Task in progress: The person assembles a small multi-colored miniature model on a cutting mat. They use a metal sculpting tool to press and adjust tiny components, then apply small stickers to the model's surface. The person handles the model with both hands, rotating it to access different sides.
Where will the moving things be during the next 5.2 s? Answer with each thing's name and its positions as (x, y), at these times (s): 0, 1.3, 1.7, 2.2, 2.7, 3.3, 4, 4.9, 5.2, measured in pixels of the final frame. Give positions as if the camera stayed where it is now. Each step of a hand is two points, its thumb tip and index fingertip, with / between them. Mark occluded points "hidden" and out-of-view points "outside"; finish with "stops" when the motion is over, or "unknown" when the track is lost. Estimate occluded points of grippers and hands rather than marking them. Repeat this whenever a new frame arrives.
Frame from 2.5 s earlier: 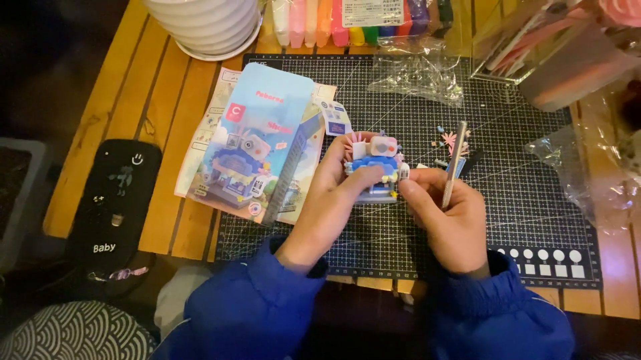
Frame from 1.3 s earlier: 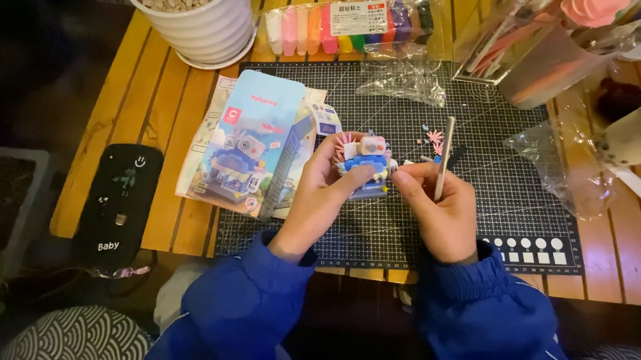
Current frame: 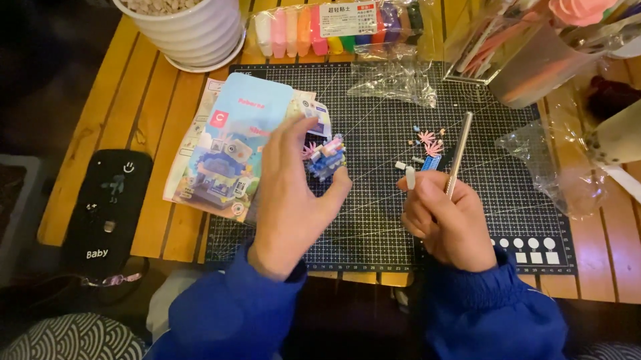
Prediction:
slim metal sculpting tool: (459, 155) (487, 231) (461, 246) (448, 204) (466, 174) (476, 168) (471, 168) stops
small white sign brick with dark label: (411, 178) (406, 196) (407, 197) (408, 200) (413, 210) (403, 192) (403, 202) stops
left hand: (338, 168)/(316, 122) (399, 192)/(408, 212) (401, 191)/(412, 211) (403, 194)/(410, 212) (406, 206)/(409, 225) (390, 194)/(397, 182) (392, 202)/(400, 193) stops
right hand: (422, 183)/(399, 186) (417, 207)/(417, 190) (420, 205)/(422, 199) (428, 193)/(424, 201) (431, 192)/(424, 196) (426, 199)/(417, 203) (413, 202)/(412, 215) (412, 204)/(410, 211) (407, 206)/(410, 215)

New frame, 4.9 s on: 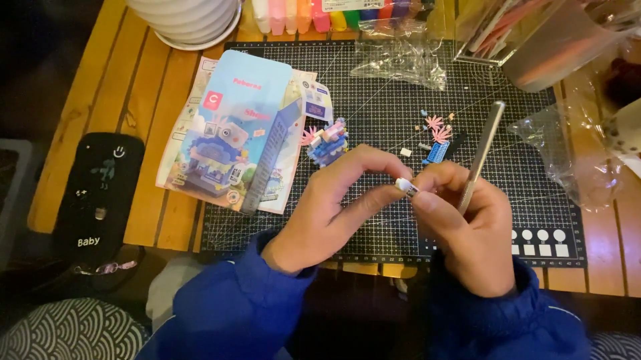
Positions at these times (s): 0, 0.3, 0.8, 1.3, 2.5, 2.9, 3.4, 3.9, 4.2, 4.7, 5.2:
slim metal sculpting tool: (482, 157) (480, 157) (480, 158) (482, 158) (476, 154) (475, 154) (468, 152) (450, 150) (453, 160) (463, 153) (467, 156)
small white sign brick with dark label: (407, 187) (406, 188) (406, 189) (406, 189) (406, 189) (406, 189) (406, 194) (404, 186) (395, 179) (397, 178) (392, 174)
left hand: (397, 188)/(406, 177) (397, 191)/(406, 179) (396, 191)/(408, 181) (397, 192)/(405, 180) (396, 191)/(406, 180) (397, 191)/(410, 183) (401, 197)/(412, 185) (397, 189)/(407, 184) (388, 180)/(400, 178) (389, 180)/(402, 173) (387, 175)/(397, 176)
right hand: (418, 192)/(415, 199) (412, 194)/(415, 204) (411, 194)/(415, 203) (414, 195)/(417, 205) (412, 193)/(415, 202) (412, 192)/(415, 204) (411, 193)/(417, 205) (410, 191)/(402, 191) (427, 191)/(391, 182) (413, 193)/(400, 185) (406, 181)/(394, 192)

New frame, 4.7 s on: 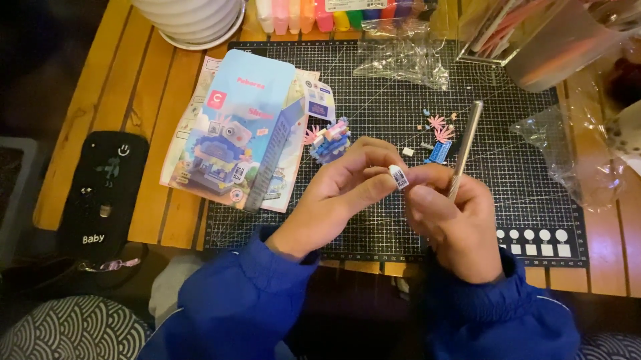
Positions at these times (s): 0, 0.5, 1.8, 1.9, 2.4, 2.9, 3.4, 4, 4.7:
blue and pink miniature brick shop model: (330, 142) (330, 142) (330, 142) (330, 142) (330, 141) (350, 162) (352, 165) (352, 168) (351, 145)
slim metal sculpting tool: (465, 152) (469, 155) (454, 151) (441, 152) (418, 143) (423, 150) (428, 147) (435, 145) (547, 134)
small white sign brick with dark label: (399, 177) (394, 173) (398, 170) (397, 167) (383, 153) (389, 156) (389, 159) (388, 163) (375, 147)
left hand: (391, 179)/(404, 172) (388, 174)/(399, 175) (376, 174)/(397, 158) (351, 153)/(363, 128) (343, 153)/(331, 114) (359, 168)/(351, 132) (358, 176)/(357, 141) (360, 181)/(361, 142) (355, 158)/(355, 114)
right hand: (415, 192)/(402, 184) (408, 180)/(396, 191) (404, 176)/(395, 192) (400, 173)/(396, 187) (382, 162)/(380, 169) (390, 167)/(385, 171) (390, 170)/(388, 167) (388, 173)/(390, 169) (530, 147)/(488, 146)

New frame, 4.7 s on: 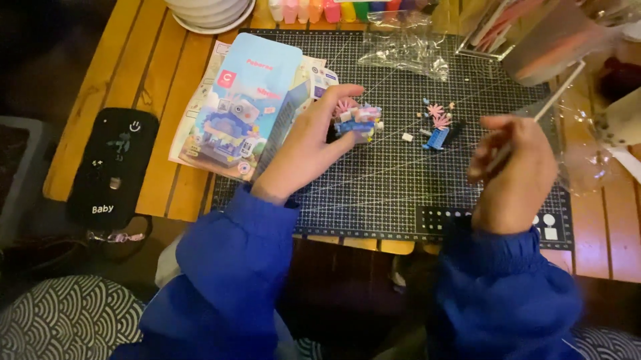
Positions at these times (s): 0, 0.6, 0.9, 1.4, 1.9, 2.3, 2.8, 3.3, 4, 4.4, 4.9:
slim metal sculpting tool: (541, 112) (483, 88) (482, 90) (470, 93) (471, 92) (479, 88) (429, 133) (405, 128) (413, 129) (426, 135) (419, 143)
small sticker sheet: (324, 83) (324, 83) (324, 83) (324, 83) (329, 83) (328, 33) (361, 159) (355, 160) (349, 148) (371, 143) (365, 154)
small dark blue sticker: (320, 92) (320, 92) (320, 92) (320, 92) (326, 73) (332, 51) (366, 173) (365, 177) (359, 167) (360, 163) (361, 157)
left hand: (361, 135)/(363, 92) (243, 139)/(208, 89) (315, 116)/(314, 80) (312, 90)/(302, 82) (329, 89)/(300, 67) (328, 30)/(319, 11) (353, 164)/(363, 162) (349, 166)/(368, 166) (338, 160)/(309, 141) (357, 177)/(351, 158) (344, 171)/(347, 168)
right hand: (525, 124)/(486, 125) (460, 133)/(451, 117) (461, 124)/(454, 117) (451, 129)/(444, 113) (452, 130)/(444, 119) (460, 124)/(449, 130) (388, 174)/(392, 162) (386, 168)/(394, 195) (381, 171)/(378, 178) (381, 168)/(378, 165) (377, 177)/(378, 172)

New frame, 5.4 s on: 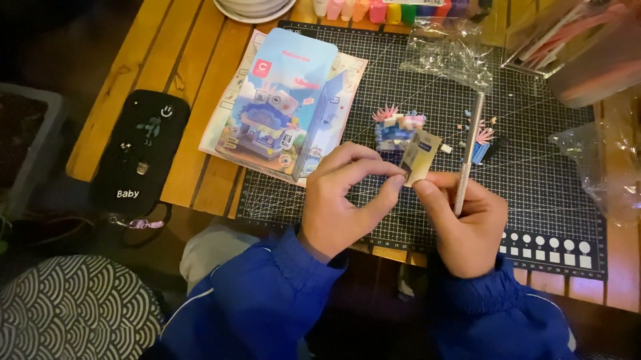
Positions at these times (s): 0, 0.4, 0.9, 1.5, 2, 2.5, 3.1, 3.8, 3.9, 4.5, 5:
blue and pink miniature brick shop model: (398, 131) (398, 131) (398, 131) (398, 131) (398, 131) (398, 131) (398, 131) (401, 133) (405, 135) (420, 164) (419, 168)
slim metal sculpting tool: (469, 154) (498, 146) (596, 149) (455, 147) (467, 154) (476, 144) (470, 139) (492, 132) (485, 132) (481, 139) (473, 140)
small sticker sheet: (421, 157) (430, 150) (555, 143) (542, 143) stops
small dark blue sticker: (409, 157) (391, 162) (388, 160) (397, 166) (401, 157) (411, 164) (411, 173) (435, 158) (432, 160) (428, 171) (423, 174)
left hand: (398, 175)/(401, 173) (374, 158)/(377, 157) (368, 156)/(373, 155) (389, 163)/(390, 161) (404, 171)/(404, 168) (410, 176)/(405, 162) (399, 175)/(401, 175) (384, 151)/(375, 97) (393, 151)/(381, 106) (410, 177)/(397, 153) (411, 176)/(405, 144)
right hand: (421, 183)/(421, 177) (449, 177)/(447, 177) (572, 162)/(578, 153) (429, 175)/(402, 171) (413, 177)/(407, 168) (422, 172)/(418, 168) (424, 177)/(421, 177) (453, 164)/(449, 166) (448, 164)/(443, 167) (445, 174)/(443, 179) (439, 173)/(439, 177)

